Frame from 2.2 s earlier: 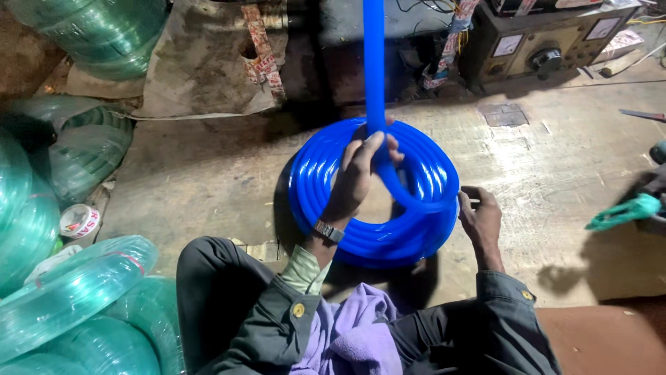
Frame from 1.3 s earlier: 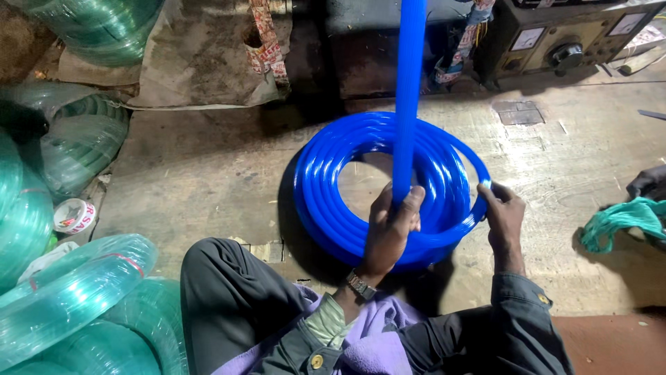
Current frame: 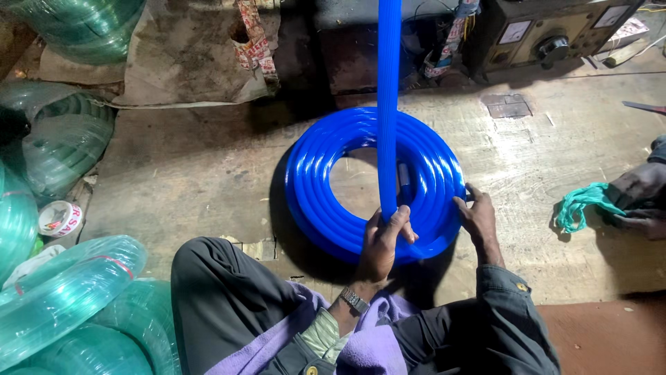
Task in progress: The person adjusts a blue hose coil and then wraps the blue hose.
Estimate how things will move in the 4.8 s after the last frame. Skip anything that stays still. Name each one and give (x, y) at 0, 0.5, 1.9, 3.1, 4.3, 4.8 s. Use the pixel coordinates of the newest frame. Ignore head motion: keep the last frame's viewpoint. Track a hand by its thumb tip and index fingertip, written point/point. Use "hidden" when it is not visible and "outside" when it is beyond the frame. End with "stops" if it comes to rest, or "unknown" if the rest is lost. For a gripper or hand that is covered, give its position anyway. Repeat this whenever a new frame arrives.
blue hose coil: (376, 185) (375, 186) (370, 190) (366, 189) stops
left hand: (404, 207)/(406, 223) (397, 215)/(398, 231) (367, 241)/(374, 253) (328, 223)/(325, 233) (285, 179)/(281, 188) (292, 188)/(284, 185)
right hand: (450, 196)/(463, 185) (451, 206)/(465, 185) (423, 244)/(457, 219) (413, 245)/(455, 225) (388, 272)/(382, 264) (366, 271)/(365, 265)

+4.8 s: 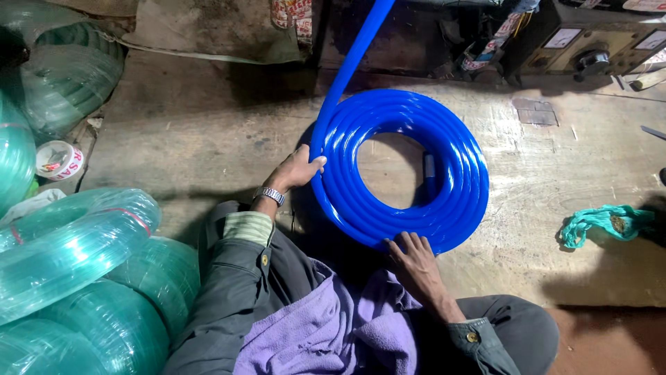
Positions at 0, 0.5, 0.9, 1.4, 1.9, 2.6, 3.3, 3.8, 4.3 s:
left hand: (326, 163)/(314, 158) (324, 153)/(302, 144) (324, 159)/(302, 143) (322, 158)/(303, 145) (324, 160)/(309, 148) (320, 156)/(306, 148) (322, 136)/(326, 117) stops
right hand: (390, 255)/(391, 249) (386, 251)/(380, 242) (371, 246)/(366, 238) (436, 228)/(442, 213) (438, 237)/(471, 234) (459, 231)/(493, 231) (467, 219)/(489, 218) (464, 218)/(485, 217) (465, 219)/(491, 213)

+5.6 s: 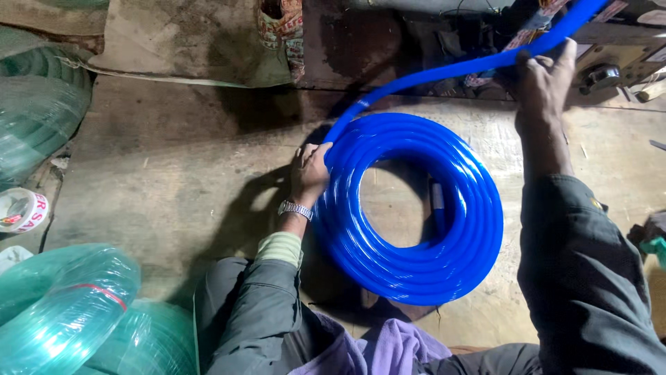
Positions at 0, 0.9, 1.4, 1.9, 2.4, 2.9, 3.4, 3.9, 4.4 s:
right hand: (524, 58)/(539, 43) (518, 88)/(534, 78) (504, 108)/(510, 87) (506, 118)/(517, 100) (497, 131)/(507, 112) (487, 133)/(498, 126) (497, 144)/(505, 136) (509, 139)/(515, 137) (518, 162)/(519, 161)

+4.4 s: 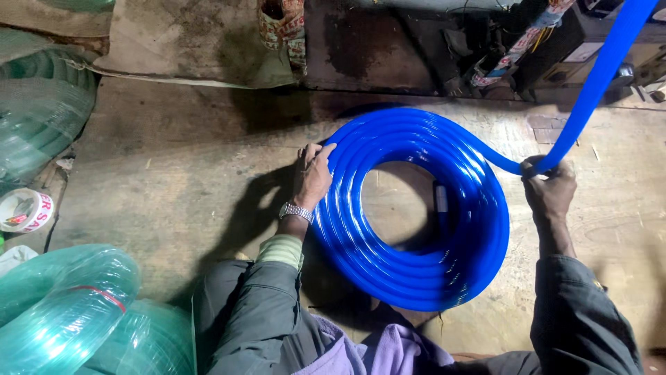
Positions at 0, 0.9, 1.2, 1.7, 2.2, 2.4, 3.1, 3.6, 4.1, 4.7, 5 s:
blue hose coil: (410, 208) (413, 209) (417, 208) (418, 208) (426, 211) (421, 211) (441, 217) (442, 215) (435, 213) stops
left hand: (324, 163)/(333, 144) (322, 164)/(333, 148) (324, 168)/(332, 150) (324, 174)/(331, 157) (409, 149)/(413, 133) (503, 130)/(494, 90) (552, 220)/(547, 187) (533, 241)/(530, 215) (529, 260)/(526, 236) (504, 263)/(503, 248) (528, 265)/(511, 241)
right hand: (525, 165)/(526, 163) (517, 191)/(532, 170) (527, 214)/(536, 201) (515, 224)/(530, 211) (504, 234)/(508, 214) (497, 235)/(500, 217) (510, 212)/(526, 212) (520, 218)/(537, 208) (509, 228)/(528, 213) (507, 236)/(527, 216) (502, 237)/(522, 215)

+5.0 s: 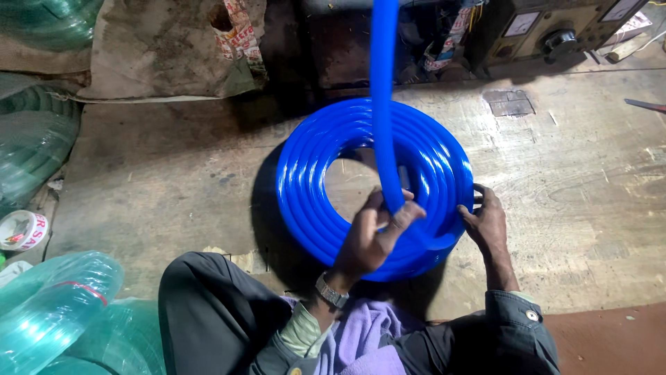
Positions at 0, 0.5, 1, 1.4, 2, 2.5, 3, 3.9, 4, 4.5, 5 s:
left hand: (418, 208)/(416, 194) (360, 163)/(350, 148) (367, 200)/(369, 192) (349, 199)/(355, 193) (347, 212)/(352, 213) (343, 201)/(330, 227) (318, 200)/(321, 204) (310, 219)/(309, 217) (311, 219)/(305, 221) (298, 207)/(299, 218) (297, 207)/(282, 202)
right hand: (455, 207)/(472, 184) (456, 203)/(475, 188) (455, 208)/(472, 185) (458, 207)/(472, 184) (456, 207)/(471, 184) (451, 211)/(472, 184) (452, 210)/(472, 183) (448, 232)/(460, 206) (419, 251)/(418, 227) (404, 290)/(394, 265) (402, 292)/(395, 265)

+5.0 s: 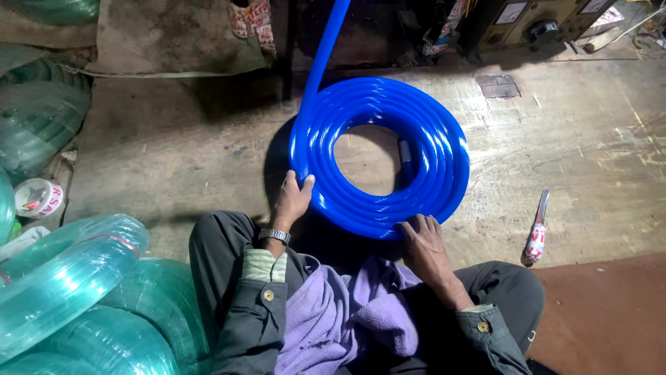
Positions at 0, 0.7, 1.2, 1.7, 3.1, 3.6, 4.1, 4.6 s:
left hand: (310, 175)/(294, 172) (309, 172)/(281, 150) (302, 163)/(291, 159) (301, 152)/(284, 121) (296, 135)/(289, 117) (297, 132)/(300, 113) (299, 134)/(302, 118) (297, 130)/(304, 113)
right hand: (405, 253)/(399, 228) (390, 240)/(386, 222) (389, 243)/(387, 223) (349, 235)/(347, 211) (329, 226)/(329, 205) (333, 222)/(330, 211) (334, 221)/(336, 207) (400, 3)/outside

